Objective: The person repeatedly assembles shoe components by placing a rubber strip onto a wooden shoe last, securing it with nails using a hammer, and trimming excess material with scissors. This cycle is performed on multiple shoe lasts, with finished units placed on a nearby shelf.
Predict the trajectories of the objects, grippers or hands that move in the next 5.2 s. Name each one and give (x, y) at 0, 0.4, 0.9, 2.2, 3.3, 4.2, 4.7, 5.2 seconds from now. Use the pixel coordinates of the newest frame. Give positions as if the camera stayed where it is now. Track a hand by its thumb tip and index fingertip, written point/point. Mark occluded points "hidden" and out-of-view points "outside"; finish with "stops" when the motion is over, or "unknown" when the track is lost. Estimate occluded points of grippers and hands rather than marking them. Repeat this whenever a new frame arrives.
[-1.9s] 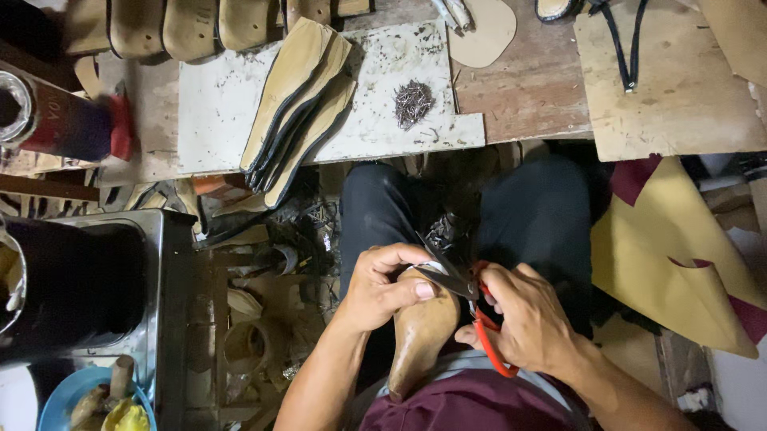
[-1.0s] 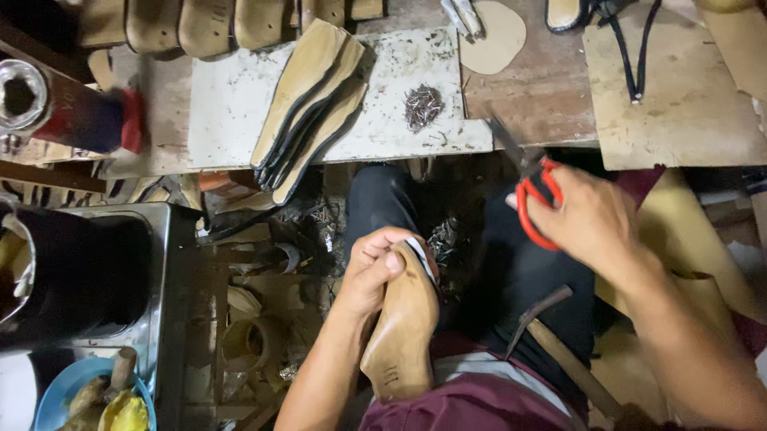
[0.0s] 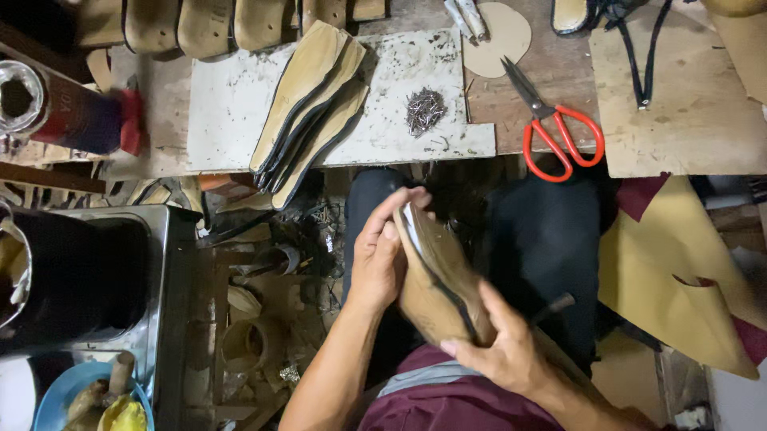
wooden shoe last with trimmed insole: (439, 278) (454, 261) (450, 265) (310, 30) outside outside stops
left hand: (388, 230)/(408, 199) (413, 238)/(425, 217) (409, 236)/(421, 226) (334, 131)/(314, 97) outside outside outside outside
right hand: (447, 348)/(466, 269) (471, 304)/(506, 261) (466, 310)/(500, 267) (480, 228)/(502, 175) (471, 232)/(483, 195) (469, 253)/(466, 225) (480, 265)/(480, 235) (480, 268)/(480, 243)

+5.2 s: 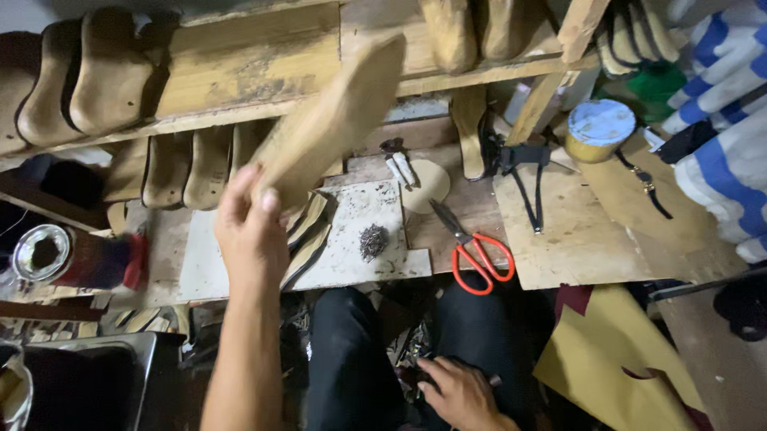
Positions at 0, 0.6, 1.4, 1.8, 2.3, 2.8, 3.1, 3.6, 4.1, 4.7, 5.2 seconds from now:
wooden shoe last: (330, 120) (398, 302) (377, 308) (389, 296) (376, 306) (375, 310) (373, 309) (364, 310) (362, 311) (355, 308) (354, 311)
small bunch of tan insoles: (307, 215) (307, 215) (307, 215) (307, 215) (307, 215) (252, 214) (204, 211) (195, 241) stops
left hand: (269, 195)/(254, 167) (327, 338)/(338, 318) (348, 329)/(341, 314) (366, 317)/(360, 300) (322, 302)/(315, 285) (255, 263)/(238, 243) (211, 270)/(188, 255) (232, 270)/(211, 260) (252, 270)/(232, 256) stops
right hand: (422, 385)/(421, 360) (449, 324)/(466, 272) (422, 321)/(427, 303) (434, 316)/(440, 296) stops

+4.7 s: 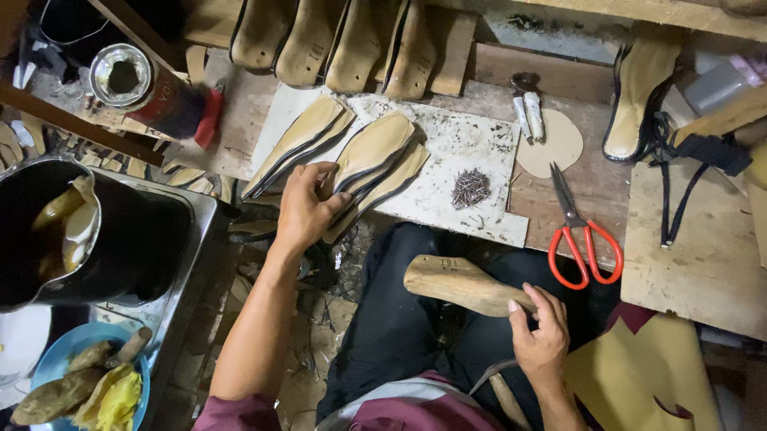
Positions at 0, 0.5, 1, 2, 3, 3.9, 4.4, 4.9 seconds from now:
wooden shoe last: (465, 285) (469, 291) (478, 291) (498, 299) (498, 299) (462, 285) (434, 273) (427, 272)
tan insole with black edging: (374, 153) (381, 158) (457, 211) (507, 290) (472, 361) (475, 285) (468, 279) (464, 278)
tan insole with black edging: (373, 145) (379, 150) (454, 198) (305, 105) (292, 141) stops
left hand: (346, 196)/(333, 167) (346, 199)/(336, 169) (416, 262)/(400, 234) (289, 154)/(270, 136) (447, 335)/(454, 316) (426, 295)/(425, 252) (420, 288)/(421, 243) (420, 287)/(421, 242)
right hand: (513, 305)/(526, 284) (513, 307)/(527, 288) (500, 314)/(517, 289) (519, 312)/(512, 299) (492, 374)/(498, 364) (471, 301)/(474, 286) (458, 293)/(460, 276) (451, 292)/(453, 275)

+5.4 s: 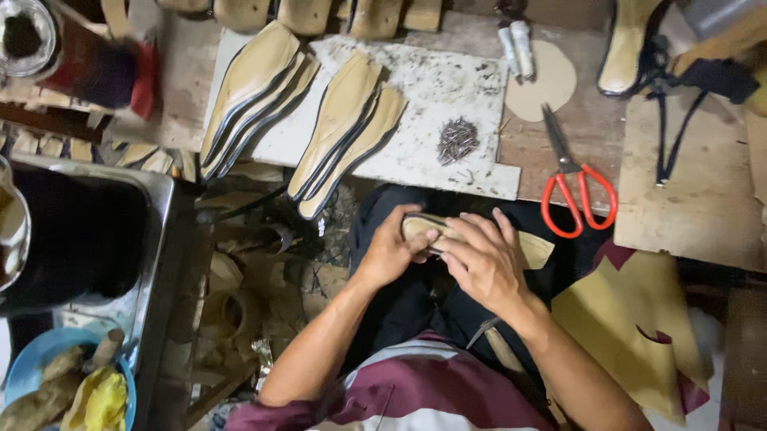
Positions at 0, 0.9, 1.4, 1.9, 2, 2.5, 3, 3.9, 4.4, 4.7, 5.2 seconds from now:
wooden shoe last: (439, 237) (564, 305) (562, 309) (548, 297) (544, 292) (522, 262) (475, 242) hidden hidden hidden hidden
tan insole with black edging: (467, 239) (465, 300) (457, 300) (457, 292) (458, 289) (472, 271) (463, 255) (470, 252) stops
left hand: (432, 234)/(421, 210) (400, 291)/(392, 260) (394, 290)/(387, 259) (396, 283)/(390, 254) (398, 281)/(392, 253) (419, 262)/(412, 238) (424, 242)/(415, 222) stops
right hand: (447, 257)/(441, 240) (513, 315)/(536, 286) (507, 314)/(530, 290) (511, 301)/(531, 283) (512, 298)/(530, 280) (529, 273)/(536, 262) (500, 229)/(508, 218) (486, 152)/(482, 136) (484, 142)/(484, 128) (474, 149)/(478, 142) (472, 146)/(475, 142)

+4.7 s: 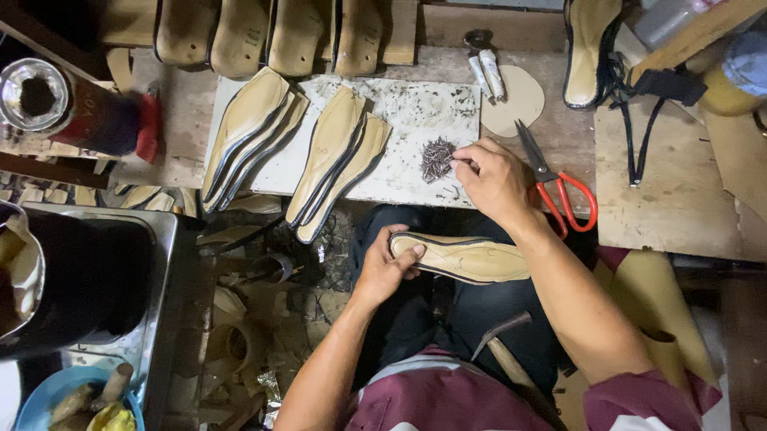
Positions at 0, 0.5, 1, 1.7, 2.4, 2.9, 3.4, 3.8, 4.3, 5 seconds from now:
tan insole with black edging: (465, 259) (464, 257) (461, 256) (461, 256) (456, 258) (454, 262) (458, 255) (457, 254) (458, 254) (488, 250)
right hand: (453, 161)/(456, 154) (451, 158)/(453, 155) (435, 176)/(437, 173) (435, 171)/(438, 171) (431, 214)/(428, 210) (417, 226)/(415, 217) (437, 161)/(437, 153) (428, 175)/(428, 166) (434, 167)/(435, 165) (399, 236)/(403, 232)

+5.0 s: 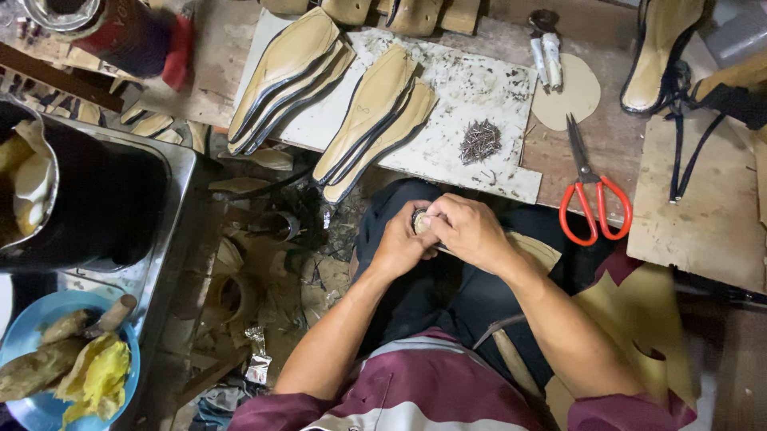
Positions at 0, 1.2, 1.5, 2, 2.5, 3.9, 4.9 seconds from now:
tan insole with black edging: (515, 248) (515, 249) (518, 251) (484, 248) (491, 249) (481, 245) (494, 310)
wooden-handled hammer: (509, 352) (509, 352) (509, 352) (510, 357) (481, 295) (499, 322) (498, 372)
left hand: (439, 230)/(433, 210) (431, 233)/(433, 204) (437, 234)/(432, 207) (441, 231)/(429, 208) (437, 232)/(430, 207) (435, 229)/(424, 213) (478, 327)/(478, 279)
right hand: (429, 219)/(434, 215) (413, 224)/(422, 220) (418, 228)/(418, 212) (508, 381)/(511, 335) (472, 319)/(483, 277) (511, 358)/(516, 328) (494, 325)/(514, 287)

